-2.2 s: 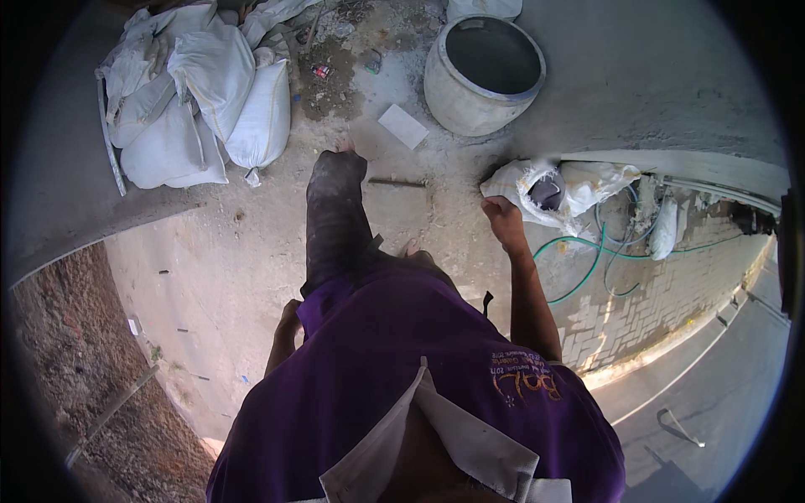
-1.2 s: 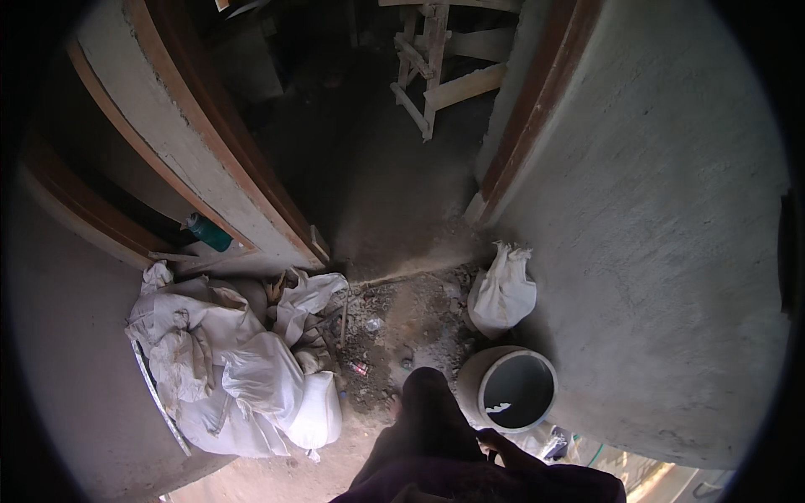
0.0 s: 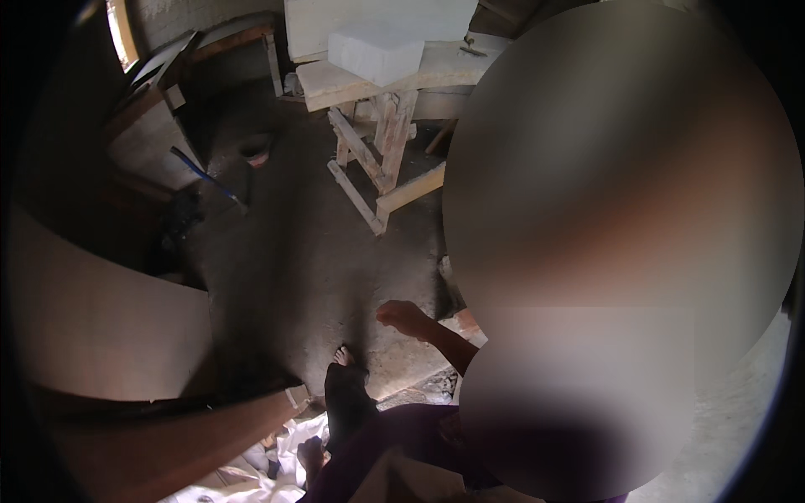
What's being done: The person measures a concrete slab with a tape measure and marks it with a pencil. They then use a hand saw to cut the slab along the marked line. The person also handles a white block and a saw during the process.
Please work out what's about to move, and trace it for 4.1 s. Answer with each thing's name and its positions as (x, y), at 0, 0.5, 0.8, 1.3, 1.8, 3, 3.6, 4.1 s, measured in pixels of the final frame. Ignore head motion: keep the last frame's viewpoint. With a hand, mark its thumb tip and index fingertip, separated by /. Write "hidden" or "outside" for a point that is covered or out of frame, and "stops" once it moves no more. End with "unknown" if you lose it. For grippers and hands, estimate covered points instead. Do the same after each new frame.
hand saw with orange handle: hidden (547, 53) (547, 53) (547, 53) (547, 53) (556, 37) outside outside
yellow and black tape measure: hidden (226, 276) (212, 187) (150, 139) hidden (406, 81) (397, 15) hidden
dark pencil: hidden hidden (238, 178) (175, 121) hidden (409, 56) (400, 32) (400, 32)
left hand: (321, 445)/(318, 446) (236, 261)/(229, 262) (226, 167)/(219, 171) (177, 92)/(169, 102) unknown
right hand: (383, 318)/(381, 317) (448, 186)/(452, 185) (488, 56)/(493, 63) (574, 86)/(582, 94) (585, 103)/(588, 117) (556, 69)/(559, 84) (493, 48)/(484, 62) (433, 122)/(418, 142)

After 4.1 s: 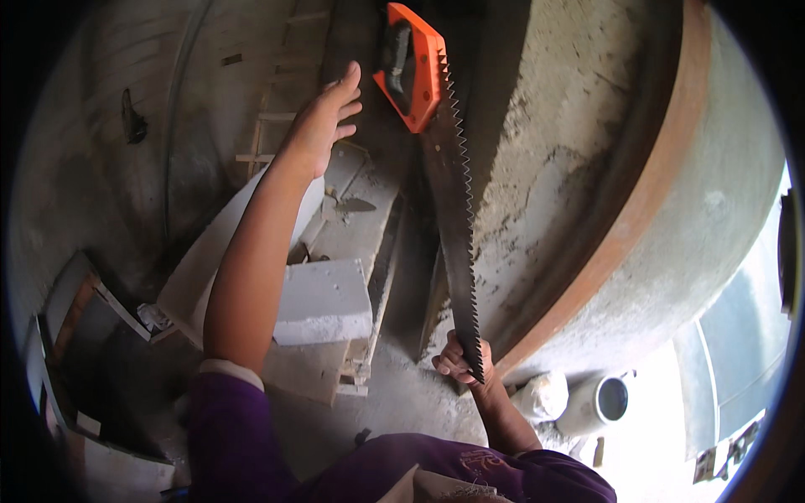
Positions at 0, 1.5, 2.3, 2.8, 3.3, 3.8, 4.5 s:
hand saw with orange handle: (443, 163) (589, 457) (646, 454) (665, 443) (663, 460) (665, 488) (685, 475)
left hand: (349, 70)/(351, 87) (567, 454)/(576, 449) (626, 462)/(620, 466) (649, 459)/(643, 461) (667, 458)/(654, 461) (612, 432)/(606, 431) (641, 451)/(627, 462)
right hand: (472, 335)/(465, 353) (592, 472)/(573, 467) (616, 482)/(613, 479) (651, 463)/(650, 472) (648, 473)/(647, 475) (658, 498)/(656, 501) (677, 488)/(676, 491)

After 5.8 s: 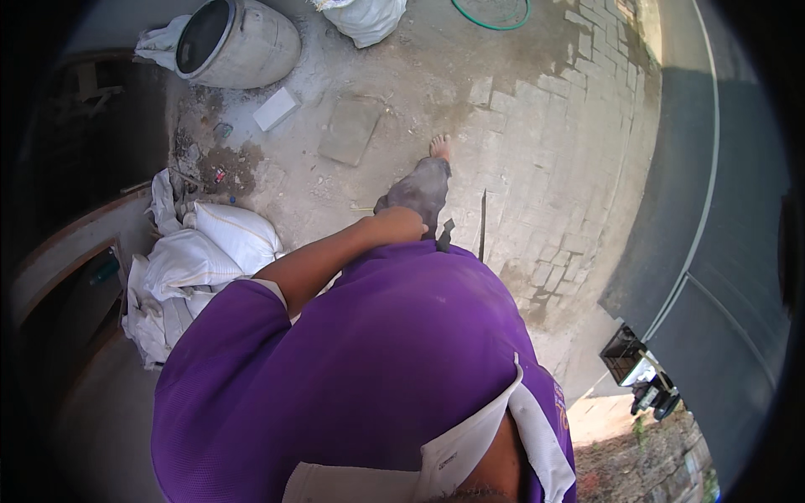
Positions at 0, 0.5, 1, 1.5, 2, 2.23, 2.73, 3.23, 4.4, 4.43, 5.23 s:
hand saw with orange handle: (483, 236) (544, 142) (511, 108) (424, 80) (274, 102) (280, 95) (298, 85) (280, 96) stops
grey concrete slab: (350, 130) (350, 130) (350, 130) (350, 130) (350, 130) (350, 130) (357, 130) (361, 128) (309, 170) stops
left hand: (422, 231)/(408, 233) (457, 189)/(447, 203) (475, 200)/(482, 215) (456, 209)/(465, 217) (389, 192)/(403, 197) (337, 175)/(350, 180) (322, 145)/(325, 158) (322, 146)/(325, 156) (308, 200)/(305, 209) (308, 201)/(305, 210) (300, 186)/(292, 195)
right hand: (482, 274)/(488, 275) (558, 209)/(562, 209) (557, 141)/(560, 136) (515, 97)/(519, 95) (343, 82)/(339, 77) (309, 86)/(304, 84) (315, 74)/(306, 75) (347, 96)/(360, 97) (296, 151)/(289, 138) (295, 153)/(287, 140) (292, 159)/(285, 149)

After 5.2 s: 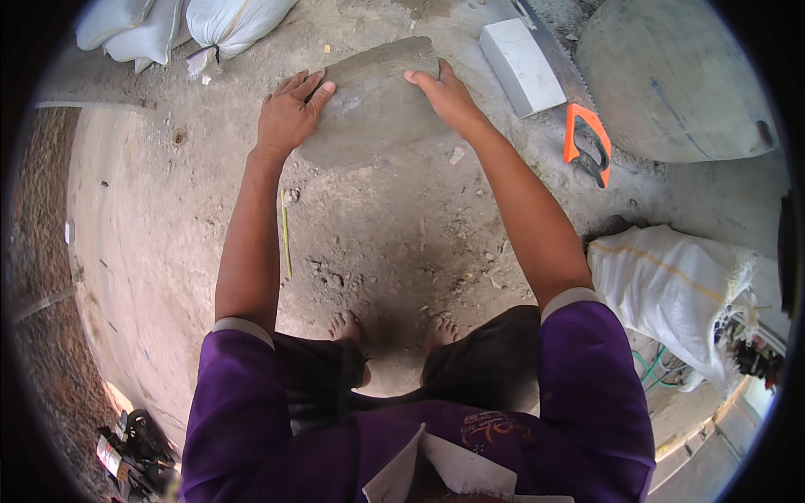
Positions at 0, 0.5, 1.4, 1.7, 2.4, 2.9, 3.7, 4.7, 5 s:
hand saw with orange handle: (570, 88) (570, 88) (565, 81) (588, 73) (383, 116) (380, 126) (372, 124) (372, 127) (364, 109)
grey concrete slab: (370, 103) (379, 107) (371, 86) (367, 75) stops
left hand: (334, 90)/(319, 69) (349, 78)/(320, 78) (347, 52)/(323, 47) (338, 45)/(325, 39) (366, 34)/(352, 36) (364, 29)/(356, 30) (360, 30)/(353, 31) (356, 32)/(354, 31) (354, 42)/(344, 33)
right hand: (408, 76)/(435, 64) (419, 50)/(427, 42) (568, 154)/(578, 141) (601, 141)/(606, 140) (423, 205)/(440, 173) (418, 219)/(429, 187) (402, 222)/(412, 187) (403, 214)/(410, 181) (396, 182)/(403, 154)

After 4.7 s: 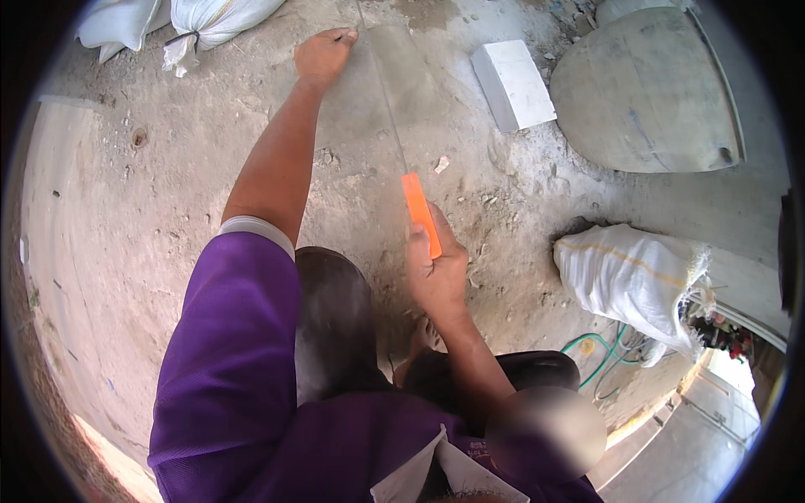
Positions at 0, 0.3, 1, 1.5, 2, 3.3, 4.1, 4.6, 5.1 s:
hand saw with orange handle: (398, 141) (394, 122) (406, 161) (410, 174) (415, 186) (406, 168) (393, 124) (394, 125) (403, 170)
left hand: (354, 35)/(349, 34) (351, 46)/(338, 34) (352, 47)/(339, 37) (351, 47)/(337, 37) (351, 47)/(337, 36) (350, 45)/(338, 39) (349, 46)/(336, 38) (351, 48)/(334, 39) (379, 84)/(357, 73)
right hand: (418, 228)/(423, 195) (412, 196)/(416, 168) (430, 252)/(433, 222) (430, 254)/(434, 226) (434, 265)/(438, 237) (425, 255)/(430, 226) (413, 207)/(413, 187) (406, 200)/(411, 175) (411, 245)/(415, 224)

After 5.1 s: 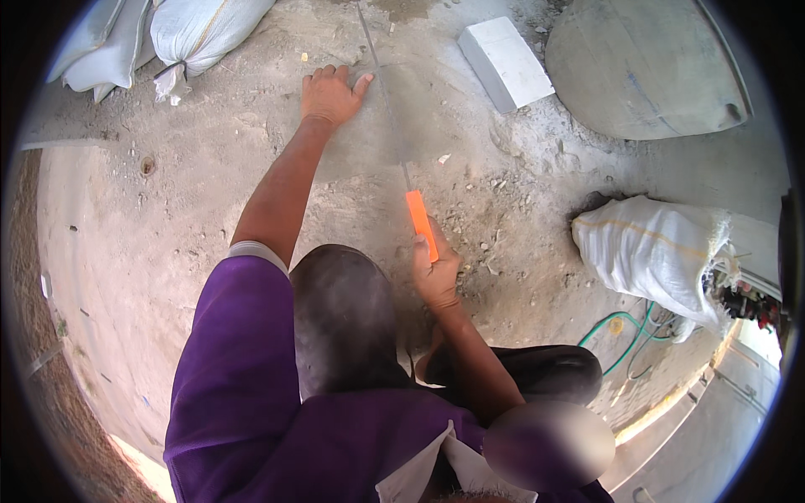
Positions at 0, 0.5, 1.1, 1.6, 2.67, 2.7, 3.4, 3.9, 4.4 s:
hand saw with orange handle: (404, 163) (392, 150) (477, 121) (457, 161) (572, 236) (569, 234) (541, 254) stops
grey concrete slab: (380, 116) (380, 116) (380, 116) (380, 116) (372, 162) (377, 162) (414, 180) (381, 201) (395, 198)
small white block: (506, 64) (506, 64) (506, 64) (506, 64) (506, 64) (506, 64) (504, 61) (453, 76) (436, 90)
left hand: (369, 82)/(346, 74) (312, 76)/(286, 88) (307, 69)/(303, 75) (309, 70)/(301, 80) (322, 110)/(318, 100) (324, 110)/(321, 101) (314, 186)/(311, 151) (337, 194)/(325, 159) (343, 200)/(332, 165)
right hand: (419, 238)/(421, 215) (404, 246)/(414, 214) (498, 236)/(497, 212) (490, 264)/(487, 242) (555, 290)/(566, 279) (549, 288)/(560, 278) (513, 101)/(538, 67) (470, 104)/(492, 65) (437, 107)/(460, 82)

